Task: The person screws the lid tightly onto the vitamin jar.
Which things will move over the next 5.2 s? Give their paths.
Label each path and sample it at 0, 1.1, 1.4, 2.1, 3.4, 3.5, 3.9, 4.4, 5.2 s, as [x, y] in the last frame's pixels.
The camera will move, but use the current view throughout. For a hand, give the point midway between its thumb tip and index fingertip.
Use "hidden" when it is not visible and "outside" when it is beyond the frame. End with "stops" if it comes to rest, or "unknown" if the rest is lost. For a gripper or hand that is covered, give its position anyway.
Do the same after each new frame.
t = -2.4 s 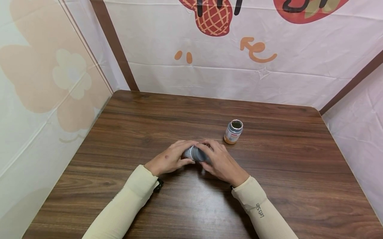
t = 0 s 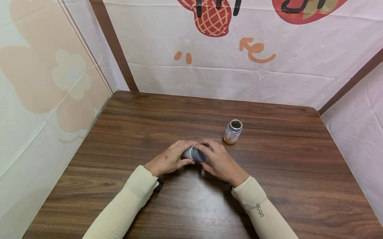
vitamin jar with white and yellow label: [189, 154] [188, 154] [189, 154] [189, 154] [190, 152] [190, 151] [187, 149] [185, 147] [182, 145]
gray screw lid: [199, 155] [199, 155] [198, 155] [199, 154] [199, 152] [198, 150] [194, 145] [189, 141] [181, 136]
left hand: [189, 153] [189, 153] [189, 153] [189, 153] [189, 151] [188, 150] [186, 147] [180, 144] [174, 141]
right hand: [189, 154] [189, 155] [189, 156] [189, 155] [194, 151] [194, 151] [192, 151] [188, 150] [181, 148]

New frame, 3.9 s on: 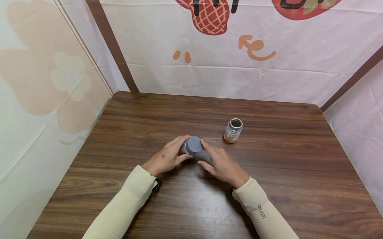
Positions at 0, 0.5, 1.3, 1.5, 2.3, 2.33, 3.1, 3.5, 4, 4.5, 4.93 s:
vitamin jar with white and yellow label: [187, 149] [185, 147] [182, 145] [181, 144] [177, 138] [177, 138] [172, 136] [171, 134] [170, 133] stops
gray screw lid: [193, 145] [188, 141] [181, 136] [179, 136] [174, 130] [174, 130] [169, 126] [167, 125] stops
left hand: [185, 147] [179, 144] [174, 141] [173, 140] [168, 134] [168, 133] [162, 130] [161, 129] [160, 128] [161, 127] [161, 124]
right hand: [192, 151] [188, 150] [180, 148] [179, 147] [174, 141] [174, 141] [169, 138] [168, 137] [167, 135] [168, 134] [173, 138]

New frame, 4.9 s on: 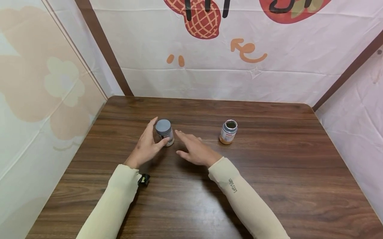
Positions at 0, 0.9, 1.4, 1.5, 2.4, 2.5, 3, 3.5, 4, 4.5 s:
left hand: [157, 127] [193, 133] [199, 131] [200, 130] [215, 129] [217, 129] [222, 127] stops
right hand: [168, 140] [193, 156] [204, 161] [207, 162] [216, 169] [217, 170] [218, 171] stops

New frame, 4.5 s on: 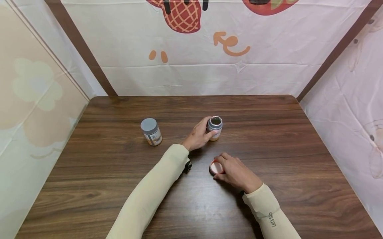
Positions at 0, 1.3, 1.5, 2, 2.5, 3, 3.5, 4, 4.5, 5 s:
vitamin jar with white, red and orange label: [214, 129] [202, 136] [201, 138] [197, 140] [195, 142] [193, 144] [191, 146] [190, 147] stops
gray lid with orange interior: [217, 169] [215, 160] [214, 159] [213, 156] [215, 153] [215, 152] [214, 150] [212, 148] stops
left hand: [208, 124] [196, 132] [195, 134] [192, 138] [190, 140] [188, 143] [186, 146] [185, 147] stops
right hand: [206, 169] [205, 162] [204, 161] [203, 157] [205, 152] [204, 152] [205, 151] [203, 150] [203, 147] [201, 147]

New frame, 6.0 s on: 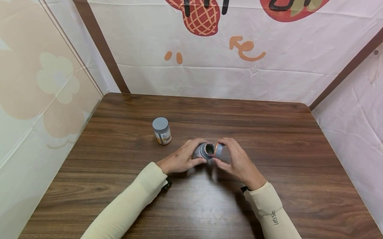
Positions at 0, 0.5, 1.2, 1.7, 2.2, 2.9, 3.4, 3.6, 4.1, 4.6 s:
gray lid with orange interior: [219, 150] [216, 151] [212, 152] stops
right hand: [209, 150] [207, 151] [202, 150] stops

